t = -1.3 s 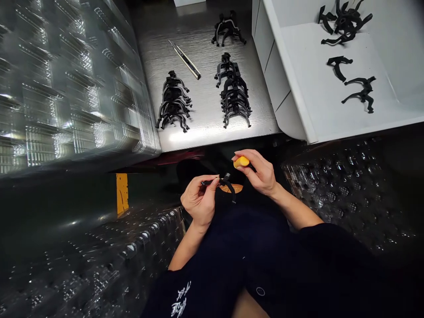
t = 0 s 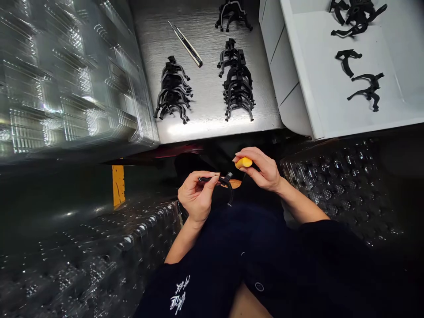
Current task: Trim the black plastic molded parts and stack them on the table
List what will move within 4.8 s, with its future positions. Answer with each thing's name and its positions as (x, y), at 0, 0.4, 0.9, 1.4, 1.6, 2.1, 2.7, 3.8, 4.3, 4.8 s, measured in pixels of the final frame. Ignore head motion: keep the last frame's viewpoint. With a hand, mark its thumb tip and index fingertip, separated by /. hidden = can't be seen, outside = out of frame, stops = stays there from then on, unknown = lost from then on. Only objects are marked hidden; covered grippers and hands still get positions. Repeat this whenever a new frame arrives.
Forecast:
yellow-handled trimming tool: (243, 163) (286, 170) outside outside outside (236, 183) (242, 170) (238, 167) (243, 166) (252, 171)
black plastic forked part: (223, 181) outside (244, 2) hidden hidden hidden hidden hidden hidden hidden
black plastic forked part: (370, 79) (370, 79) (370, 79) (370, 85) (369, 87) (210, 172) (226, 180) (221, 185) (222, 186) (226, 179)
left hand: (216, 176)/(214, 176) outside (247, 6)/(243, 3) outside unknown
right hand: (241, 169)/(235, 157) (281, 178)/(279, 164) outside unknown

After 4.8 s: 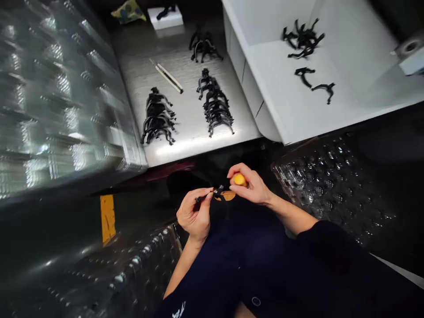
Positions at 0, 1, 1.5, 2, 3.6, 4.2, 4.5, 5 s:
yellow-handled trimming tool: (238, 179) hidden hidden outside hidden (272, 104) stops

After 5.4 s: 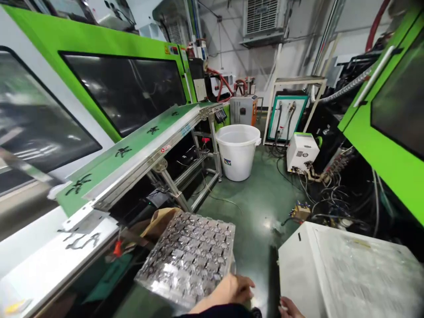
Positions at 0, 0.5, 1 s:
left hand: (250, 302)/(255, 295) (264, 183)/(265, 184) (264, 151)/(265, 152)

